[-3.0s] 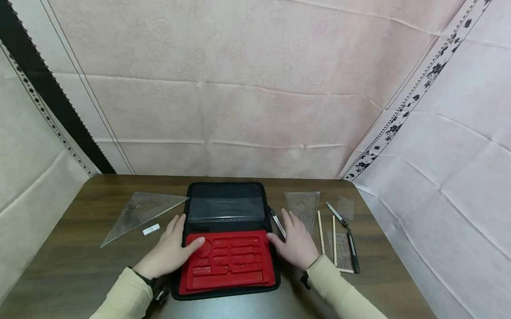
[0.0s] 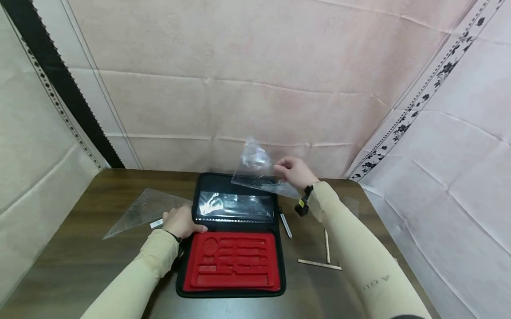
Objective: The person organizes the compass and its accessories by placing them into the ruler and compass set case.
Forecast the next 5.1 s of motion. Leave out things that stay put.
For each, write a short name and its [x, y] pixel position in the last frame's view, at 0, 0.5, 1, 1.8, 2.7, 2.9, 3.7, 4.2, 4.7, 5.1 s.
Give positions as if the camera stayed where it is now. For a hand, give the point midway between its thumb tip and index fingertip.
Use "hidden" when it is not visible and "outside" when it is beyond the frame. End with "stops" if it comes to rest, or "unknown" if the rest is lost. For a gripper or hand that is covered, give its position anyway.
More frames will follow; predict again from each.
clear narrow 30-60 set square: [259, 174] [243, 217] [244, 218] [244, 219] [245, 175] [251, 169] [242, 156] [240, 151] [238, 174] [226, 190]
right hand: [274, 168] [248, 187] [257, 203] [250, 206] [257, 173] [258, 163] [249, 154] [248, 153] [246, 170] [236, 182]

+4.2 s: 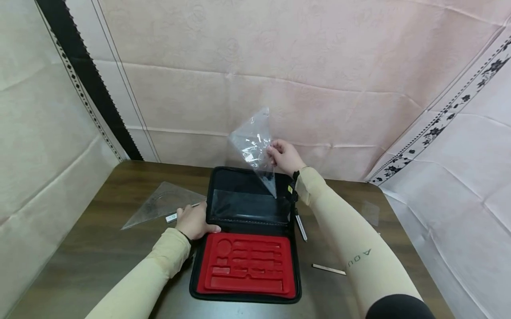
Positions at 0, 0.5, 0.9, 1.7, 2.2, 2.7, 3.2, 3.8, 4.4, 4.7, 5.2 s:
clear narrow 30-60 set square: [258, 149] [255, 172] [241, 188] [237, 203] stops
left hand: [214, 217] [215, 217] [214, 220] [211, 224] [210, 223] [210, 223] [210, 226] [209, 228] [208, 180] [207, 175] [212, 176]
right hand: [266, 151] [263, 168] [252, 180] [249, 190] [248, 194] [266, 190] [292, 205] [291, 201] stops

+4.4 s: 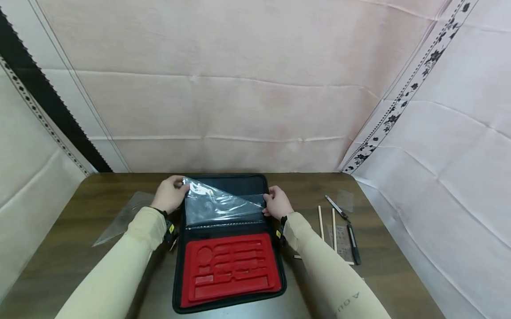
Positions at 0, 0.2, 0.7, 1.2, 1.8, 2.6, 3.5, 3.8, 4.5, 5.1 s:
left hand: [184, 183] [183, 179] [187, 179] [189, 177] [193, 178] [190, 178] [188, 175] [190, 181] [188, 175] [193, 176]

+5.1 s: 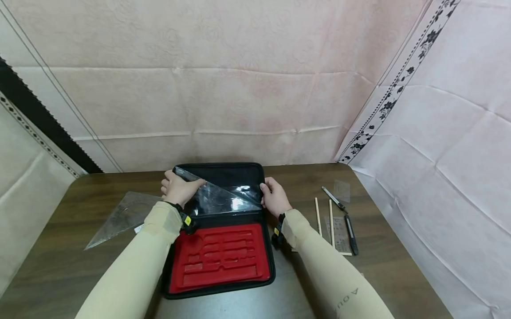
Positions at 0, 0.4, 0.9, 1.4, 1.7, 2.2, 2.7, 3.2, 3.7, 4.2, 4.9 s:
clear narrow 30-60 set square: [210, 198] [205, 197] [205, 196] [207, 199] [205, 203] [204, 207] stops
clear wide 45-degree set square: [128, 214] [128, 214] [128, 214] [128, 214] [128, 214] [128, 214] [124, 211] [125, 211] [126, 211] [124, 210] [117, 200]
left hand: [184, 174] [175, 167] [179, 165] [179, 171] [178, 173] [152, 188] [117, 216] [114, 221] [113, 224] [111, 224] [108, 207]

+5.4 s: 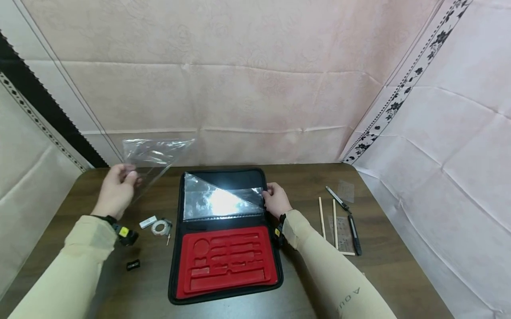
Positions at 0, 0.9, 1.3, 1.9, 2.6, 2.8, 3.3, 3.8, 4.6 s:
clear wide 45-degree set square: [149, 162] [226, 145] [230, 150] [230, 158] [221, 173] [223, 178] [223, 182] [226, 194] [231, 193]
left hand: [134, 170] [210, 154] [211, 156] [213, 157] [203, 166] [206, 169] [205, 174] [202, 183] [187, 209]

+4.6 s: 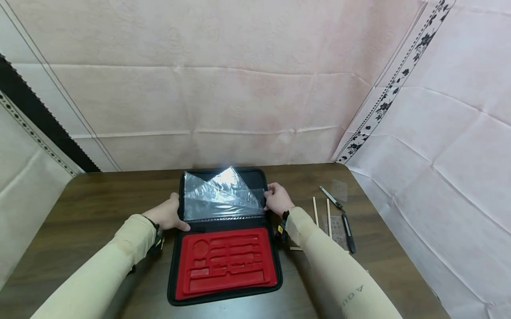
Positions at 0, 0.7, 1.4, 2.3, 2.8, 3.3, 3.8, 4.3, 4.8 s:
clear wide 45-degree set square: [227, 195] [229, 195] [227, 198] [225, 200] [226, 203] stops
right hand: [264, 189] [231, 173] [229, 178] [228, 177] [227, 181] [233, 188] [233, 189] [248, 190] [270, 204]

